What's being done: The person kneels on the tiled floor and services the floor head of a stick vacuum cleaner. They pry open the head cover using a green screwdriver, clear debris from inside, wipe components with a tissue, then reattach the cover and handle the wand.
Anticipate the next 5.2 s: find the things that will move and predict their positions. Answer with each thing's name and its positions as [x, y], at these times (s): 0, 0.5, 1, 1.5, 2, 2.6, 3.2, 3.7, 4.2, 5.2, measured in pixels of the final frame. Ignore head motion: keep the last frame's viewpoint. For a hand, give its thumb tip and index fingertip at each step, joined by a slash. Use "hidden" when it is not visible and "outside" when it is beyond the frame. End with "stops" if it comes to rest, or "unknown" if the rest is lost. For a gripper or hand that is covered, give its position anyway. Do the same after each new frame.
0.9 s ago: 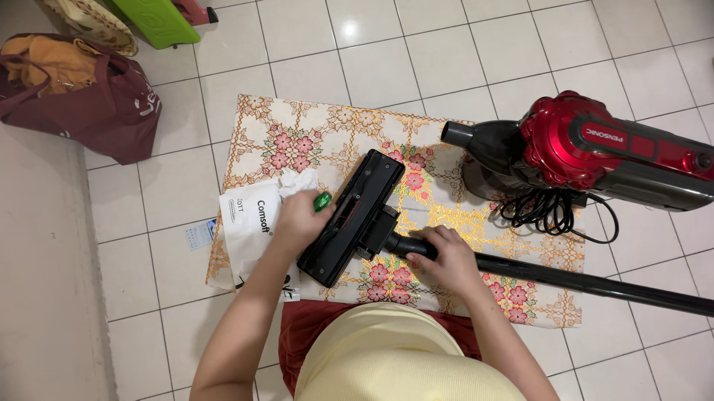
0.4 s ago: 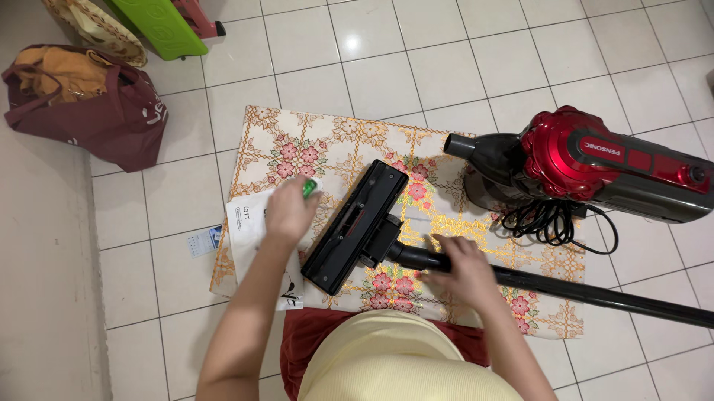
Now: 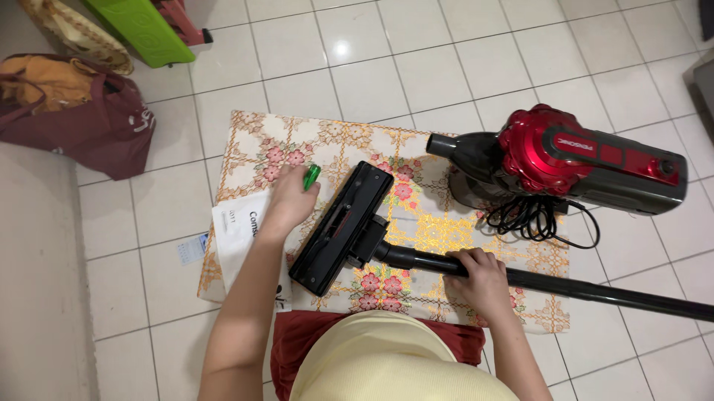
green-handled screwdriver: [309, 179] [319, 224] stops
crumpled white tissue: [297, 186] [299, 182] [389, 177] [380, 179] [357, 165] [358, 176] [361, 183] [379, 200] [393, 217] [423, 226]
black vacuum wand with floor head: [469, 268] [463, 267] [466, 270] [463, 241] [449, 246] [429, 245] [428, 244] [421, 243] [412, 238] [407, 221]
left hand: [317, 187]/[308, 177] [297, 205]/[306, 187] [369, 200]/[387, 187] [364, 200]/[374, 180] [348, 184]/[357, 169] [357, 206]/[366, 184] [353, 205]/[363, 182] [363, 219]/[377, 198] [381, 225]/[378, 211] [403, 226]/[412, 204]
right hand: [449, 280]/[451, 255] [442, 276]/[445, 254] [441, 279]/[445, 258] [430, 236]/[444, 217] [400, 226]/[412, 208] [394, 241]/[405, 216] [401, 244]/[413, 217] [405, 244]/[412, 221] [412, 258]/[418, 244] [412, 239]/[423, 208]

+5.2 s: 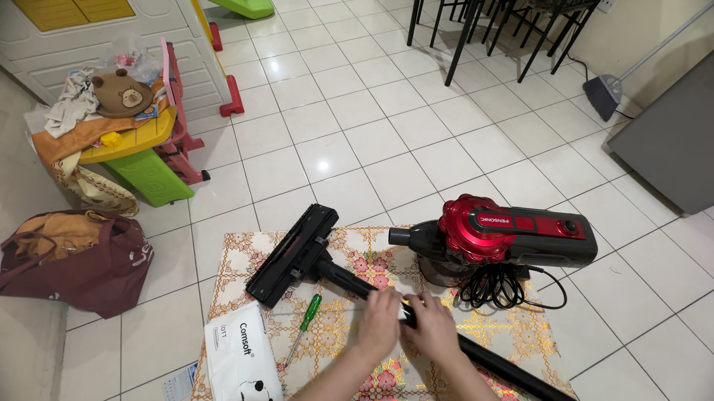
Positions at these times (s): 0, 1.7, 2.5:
crumpled white tissue: [402, 311] [341, 277] [324, 261]
left hand: [392, 316]/[397, 293] [357, 292]/[356, 274] [344, 276]/[340, 256]
right hand: [404, 330]/[408, 296] [465, 355]/[471, 329] [464, 367]/[470, 338]

